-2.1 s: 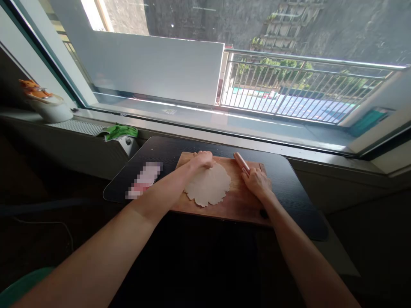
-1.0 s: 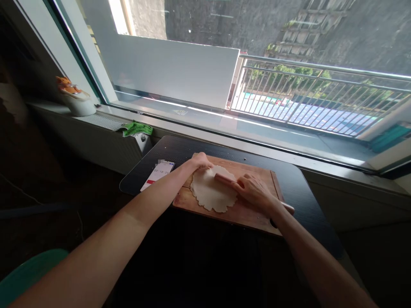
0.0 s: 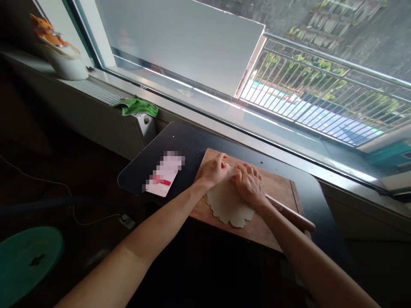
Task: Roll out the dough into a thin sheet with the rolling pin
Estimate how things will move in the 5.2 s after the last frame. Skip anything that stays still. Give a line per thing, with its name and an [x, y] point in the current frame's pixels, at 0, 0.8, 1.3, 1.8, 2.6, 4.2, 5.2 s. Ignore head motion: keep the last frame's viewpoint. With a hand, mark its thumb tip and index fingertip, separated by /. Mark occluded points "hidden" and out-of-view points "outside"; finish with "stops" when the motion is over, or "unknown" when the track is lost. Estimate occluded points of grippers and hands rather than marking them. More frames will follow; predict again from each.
flat sheet of pale dough: [230, 198] [233, 193] [231, 198] [232, 193] [230, 196] [236, 191] [233, 191]
wooden rolling pin with red and white label: [267, 198] [265, 195] [264, 193] [264, 192] [264, 189] [261, 193] hidden
left hand: [225, 163]/[227, 155] [223, 163]/[223, 150] [223, 165]/[223, 152] [217, 160]/[223, 152] [214, 158]/[219, 150] [220, 166]/[219, 169] [218, 167]/[221, 160]
right hand: [240, 165]/[239, 161] [239, 160]/[243, 154] [236, 159]/[236, 154] [237, 156]/[238, 152] [234, 156]/[235, 149] [261, 196]/[261, 191] unknown

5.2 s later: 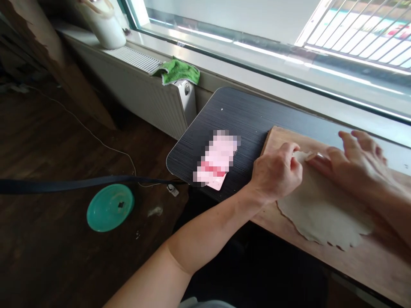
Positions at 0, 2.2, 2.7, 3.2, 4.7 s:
wooden rolling pin with red and white label: hidden [359, 201] [369, 190] [366, 195] [359, 191]

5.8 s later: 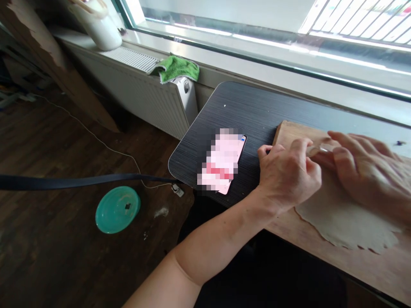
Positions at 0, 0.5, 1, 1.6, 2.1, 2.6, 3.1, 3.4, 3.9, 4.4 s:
flat sheet of pale dough: [344, 205] [347, 200] [348, 197] [354, 197] [397, 209] [329, 194] [343, 194] [330, 197] [342, 198] [331, 198]
wooden rolling pin with red and white label: [385, 187] [385, 170] [393, 180] outside outside outside outside outside outside [400, 190]
left hand: [302, 160]/[310, 142] [303, 160]/[313, 143] [301, 159]/[310, 143] [313, 150]/[302, 143] [364, 153]/[357, 146] [285, 150]/[282, 125] [281, 157]/[286, 136] [281, 158]/[288, 138] [278, 157]/[286, 137] [268, 146]/[266, 137]
right hand: [334, 135]/[330, 122] [333, 129]/[341, 116] [335, 136]/[330, 127] [393, 160]/[389, 152] outside outside/[408, 217] [343, 136]/[340, 128] [324, 165]/[313, 152] [325, 139]/[320, 132] [366, 176]/[349, 154]

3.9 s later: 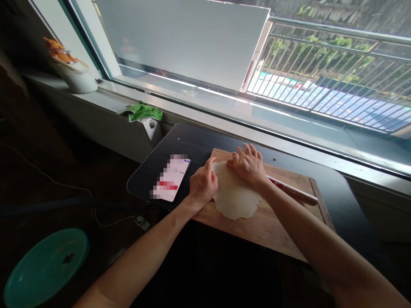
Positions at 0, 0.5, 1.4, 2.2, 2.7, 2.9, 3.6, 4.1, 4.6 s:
flat sheet of pale dough: [236, 191] [232, 192] [242, 197] [242, 197] [236, 191] [236, 191] [232, 189] [231, 189] [234, 192]
wooden rolling pin with red and white label: [273, 182] [268, 184] [265, 198] [265, 181] [289, 185] [289, 188] stops
left hand: [210, 172]/[214, 159] [203, 165]/[203, 159] [253, 171]/[249, 158] [253, 151]/[249, 143] [263, 202]/[252, 191] [258, 196]/[255, 196] [254, 196]/[250, 191] [255, 196]/[247, 193] [260, 192]/[255, 190]
right hand: [234, 159]/[236, 155] [253, 178]/[248, 167] [278, 183]/[275, 176] [279, 168]/[274, 169] [306, 184]/[297, 186] [308, 189]/[300, 190] stops

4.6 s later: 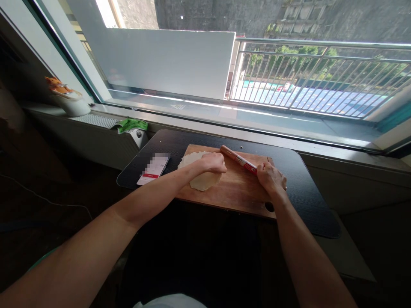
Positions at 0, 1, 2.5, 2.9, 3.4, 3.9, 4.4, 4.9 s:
flat sheet of pale dough: [201, 171] [218, 171] [216, 173] [215, 174] [215, 173] [215, 178] stops
wooden rolling pin with red and white label: [250, 168] [252, 166] [252, 167] [252, 167] [252, 167] [240, 174] [242, 180] [243, 172]
left hand: [223, 170]/[220, 170] [201, 174]/[205, 174] [202, 180]/[199, 181] [197, 181]/[200, 183] [197, 187]/[202, 181] [223, 156]/[224, 150] [226, 161]/[228, 153] [227, 158]/[230, 148]
right hand: [262, 164]/[260, 168] [262, 165]/[262, 169] [261, 165]/[260, 169] [261, 164]/[261, 169] [261, 164]/[261, 168] [250, 169]/[248, 172] [241, 166]/[240, 160] [240, 162]/[241, 157]

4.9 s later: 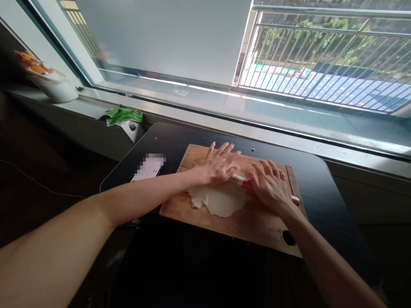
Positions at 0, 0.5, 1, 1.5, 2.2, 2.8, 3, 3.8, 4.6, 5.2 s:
flat sheet of pale dough: [218, 192] [218, 192] [218, 192] [218, 192] [218, 192] [218, 192] [218, 192] [218, 192] [218, 192] [218, 176]
wooden rolling pin with red and white label: [253, 186] [252, 177] [253, 179] [253, 185] [256, 173] [256, 183] [253, 172] [254, 171] [251, 166] [271, 177]
left hand: [235, 167]/[239, 153] [234, 155]/[234, 142] [234, 160]/[235, 148] [235, 163]/[238, 153] [233, 147]/[233, 139] [236, 159]/[238, 149] [235, 145]/[234, 137] [237, 142]/[234, 133] [218, 145]/[217, 147] [215, 160]/[212, 160]
right hand: [250, 172]/[251, 164] [255, 160]/[258, 155] [253, 163]/[254, 159] [256, 165]/[256, 161] [260, 154]/[262, 151] [254, 164]/[252, 158] [255, 155]/[256, 152] [260, 151]/[260, 146] [261, 159]/[261, 163] [273, 175]/[275, 180]

